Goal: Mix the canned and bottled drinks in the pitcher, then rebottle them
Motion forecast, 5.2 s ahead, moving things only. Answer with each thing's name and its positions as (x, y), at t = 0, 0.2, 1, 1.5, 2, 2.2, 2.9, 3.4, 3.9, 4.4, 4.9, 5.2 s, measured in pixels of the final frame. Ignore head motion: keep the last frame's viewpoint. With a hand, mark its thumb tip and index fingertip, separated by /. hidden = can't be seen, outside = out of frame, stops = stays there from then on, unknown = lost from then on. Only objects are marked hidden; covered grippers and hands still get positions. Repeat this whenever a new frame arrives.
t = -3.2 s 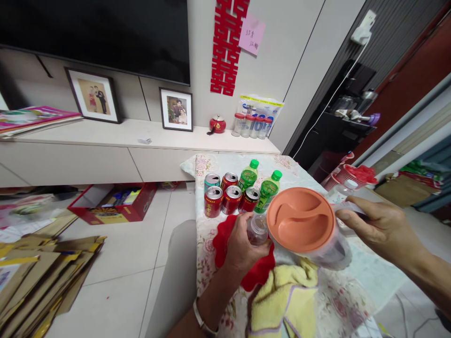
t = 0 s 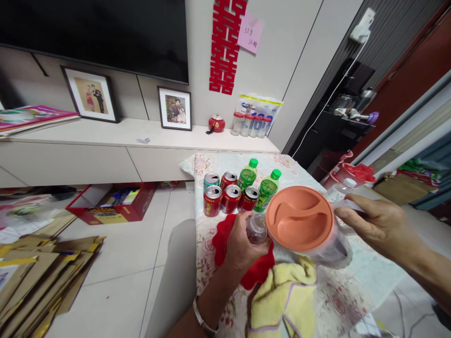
right hand: (336, 210)/(342, 219) (337, 210)/(337, 212) (336, 210)/(337, 212) (336, 210)/(333, 206) (335, 209)/(343, 215) (335, 210)/(342, 214) (335, 208)/(336, 209) (334, 208)/(342, 213) unknown

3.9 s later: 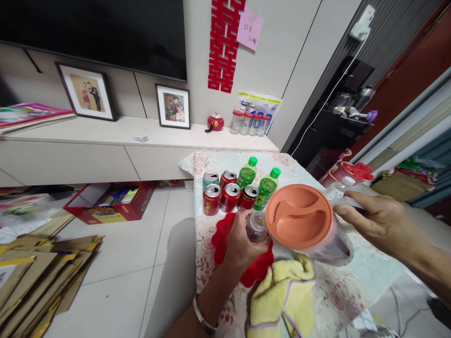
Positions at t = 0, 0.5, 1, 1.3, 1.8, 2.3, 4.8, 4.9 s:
clear pitcher with orange lid: (308, 225) (308, 225) (308, 225) (308, 225) (308, 225) (308, 225) (330, 218) (339, 213)

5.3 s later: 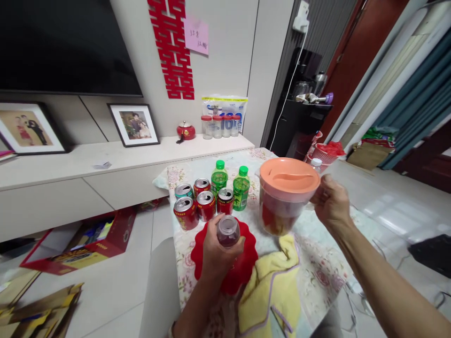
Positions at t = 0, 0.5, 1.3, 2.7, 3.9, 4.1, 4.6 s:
clear pitcher with orange lid: (285, 195) (271, 203) (274, 205) stops
white bottle cap: hidden hidden hidden (275, 270) (229, 230) stops
right hand: (321, 173)/(329, 193) (299, 187)/(294, 196) (301, 232)/(299, 225) (284, 259)/(269, 254) (226, 239)/(216, 221) (231, 237)/(213, 224) (233, 236)/(219, 215)

